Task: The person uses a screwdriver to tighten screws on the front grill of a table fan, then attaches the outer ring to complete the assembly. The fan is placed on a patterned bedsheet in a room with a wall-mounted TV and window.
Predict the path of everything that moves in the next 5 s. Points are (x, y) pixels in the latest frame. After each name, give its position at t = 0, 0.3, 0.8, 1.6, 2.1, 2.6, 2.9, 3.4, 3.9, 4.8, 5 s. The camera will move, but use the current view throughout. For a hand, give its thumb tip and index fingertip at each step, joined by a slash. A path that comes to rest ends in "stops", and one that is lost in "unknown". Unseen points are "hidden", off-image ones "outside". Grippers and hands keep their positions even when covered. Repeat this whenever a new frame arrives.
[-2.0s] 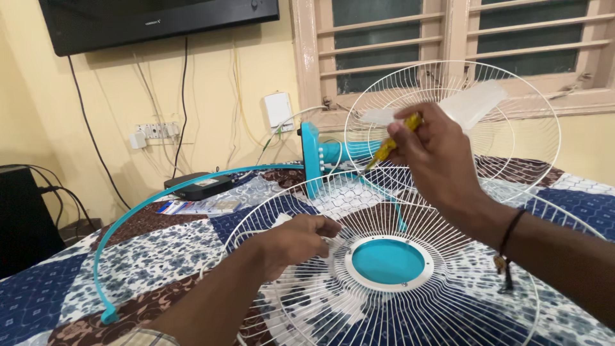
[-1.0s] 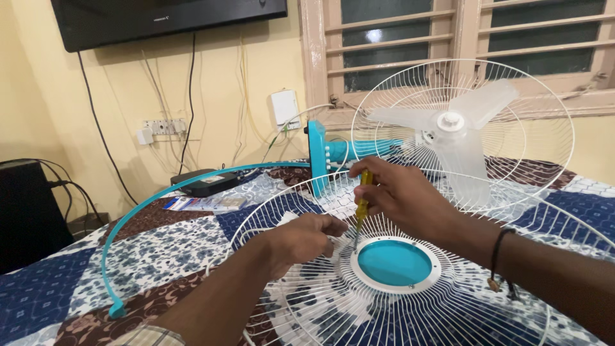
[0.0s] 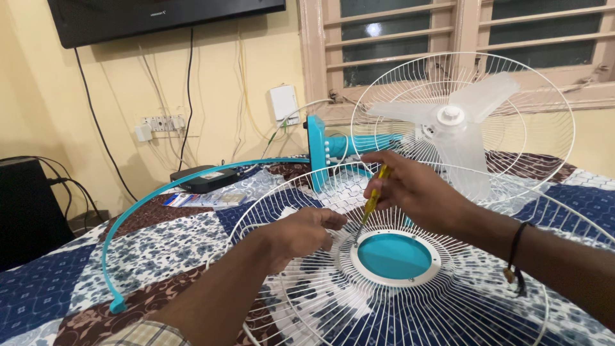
yellow-handled screwdriver: (372, 201) (372, 200) (363, 206) (384, 169) (370, 199) (365, 202) (363, 205) (412, 132) (367, 190) (374, 189) (373, 191)
left hand: (333, 251)/(344, 226) (332, 253)/(343, 226) (331, 252)/(343, 226) (329, 253)/(343, 222) (333, 250)/(343, 225) (330, 252)/(342, 227) (332, 251)/(343, 226) (326, 233)/(332, 205) (327, 160)/(330, 144) (354, 254)/(351, 233) (349, 249)/(352, 230)
right hand: (376, 182)/(361, 162) (377, 181)/(360, 158) (351, 187)/(354, 177) (392, 141)/(391, 149) (370, 176)/(366, 177) (357, 180)/(364, 184) (347, 188)/(378, 191) (422, 100)/(429, 115) (367, 166)/(362, 162) (381, 163)/(368, 157) (381, 166)/(367, 163)

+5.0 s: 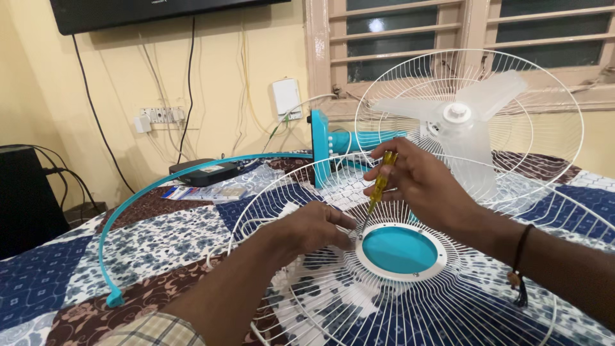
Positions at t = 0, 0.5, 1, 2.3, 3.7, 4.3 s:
yellow-handled screwdriver: (378, 190) (375, 193) (369, 198) (398, 185) (381, 188) (377, 197)
left hand: (350, 250)/(353, 230) (344, 251)/(353, 229) (343, 250)/(353, 231) (349, 229)/(348, 204) (355, 239)/(360, 215) (354, 240)/(360, 213)
right hand: (386, 165)/(372, 161) (382, 169)/(372, 166) (370, 176)/(366, 172) (401, 157)/(408, 164) (391, 161)/(381, 158) (383, 169)/(373, 167)

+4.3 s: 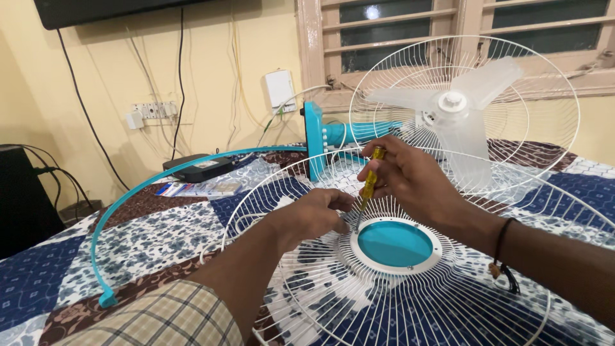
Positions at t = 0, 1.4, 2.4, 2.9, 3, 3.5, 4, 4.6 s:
yellow-handled screwdriver: (368, 188) (346, 191) (371, 152) (370, 187) (369, 183) (366, 187) (355, 185) (356, 194)
left hand: (347, 232)/(352, 205) (333, 230)/(349, 204) (324, 204)/(338, 176) (320, 219)/(332, 194) (320, 219)/(331, 194) (320, 223)/(330, 196) (320, 226)/(331, 201) (327, 225)/(338, 201)
right hand: (373, 160)/(364, 158) (327, 168)/(345, 163) (380, 129)/(368, 110) (377, 162)/(359, 146) (378, 159)/(360, 142) (375, 162)/(357, 145) (354, 163)/(337, 151) (345, 188)/(337, 172)

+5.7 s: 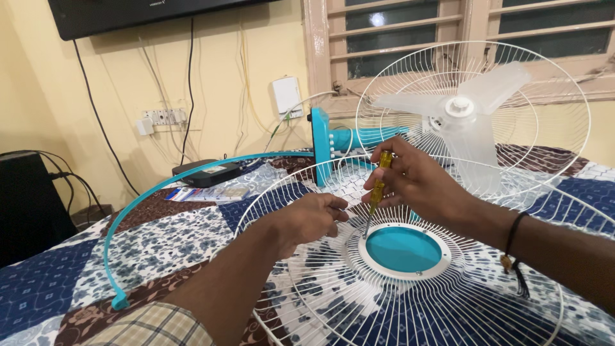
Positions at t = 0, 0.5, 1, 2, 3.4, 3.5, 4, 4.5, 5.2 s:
yellow-handled screwdriver: (376, 193) (369, 193) (364, 194) (377, 183) (357, 192) (358, 193) (358, 194) (371, 188) (370, 186)
left hand: (333, 235)/(342, 208) (334, 234)/(345, 208) (332, 236)/(344, 209) (361, 259)/(358, 231) (345, 230)/(352, 212) (333, 223)/(341, 203) (334, 224)/(348, 205) (334, 228)/(349, 208) (327, 194)/(340, 167)
right hand: (379, 168)/(371, 161) (366, 170)/(367, 156) (349, 177)/(360, 163) (374, 173)/(374, 153) (343, 186)/(344, 155) (344, 186)/(345, 156) (343, 187)/(355, 161) (360, 172)/(378, 153) (370, 172)/(355, 145)

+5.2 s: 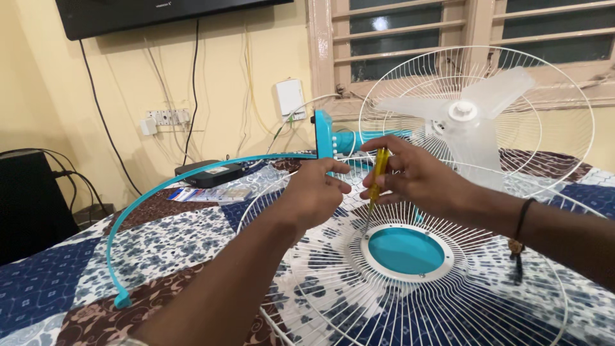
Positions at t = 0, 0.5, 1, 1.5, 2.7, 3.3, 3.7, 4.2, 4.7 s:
yellow-handled screwdriver: (375, 189) (377, 193) (360, 196) (361, 198) (388, 155) (377, 188) (377, 189) (375, 194) (372, 198)
left hand: (332, 197)/(345, 171) (322, 201)/(336, 172) (341, 156)/(342, 134) (357, 171)/(365, 157) (341, 162)/(342, 141) (381, 198)/(373, 176) (382, 200)/(374, 177) (385, 201)/(375, 180) (363, 239)/(349, 204)
right hand: (375, 175)/(361, 149) (377, 177)/(365, 153) (364, 187)/(343, 161) (360, 193)/(344, 151) (392, 136)/(386, 134) (378, 172)/(368, 159) (379, 178)/(369, 172) (380, 180)/(372, 175) (372, 183)/(370, 185)

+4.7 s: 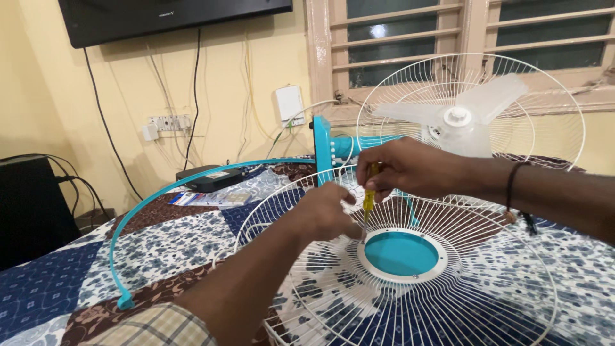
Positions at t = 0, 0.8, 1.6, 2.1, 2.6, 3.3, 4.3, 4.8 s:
yellow-handled screwdriver: (369, 199) (360, 199) (367, 199) (420, 162) (404, 132) (372, 196) (365, 198) (358, 200)
left hand: (360, 239)/(347, 205) (361, 275)/(337, 231) (358, 275)/(337, 233) (361, 272)/(337, 222) (370, 275)/(355, 234) (370, 271)/(353, 237) stops
right hand: (368, 184)/(366, 186) (351, 180)/(352, 183) (354, 181)/(373, 179) (432, 136)/(426, 159) (413, 112)/(404, 86) (376, 171)/(366, 169) (363, 182)/(349, 174) (352, 183)/(344, 175)

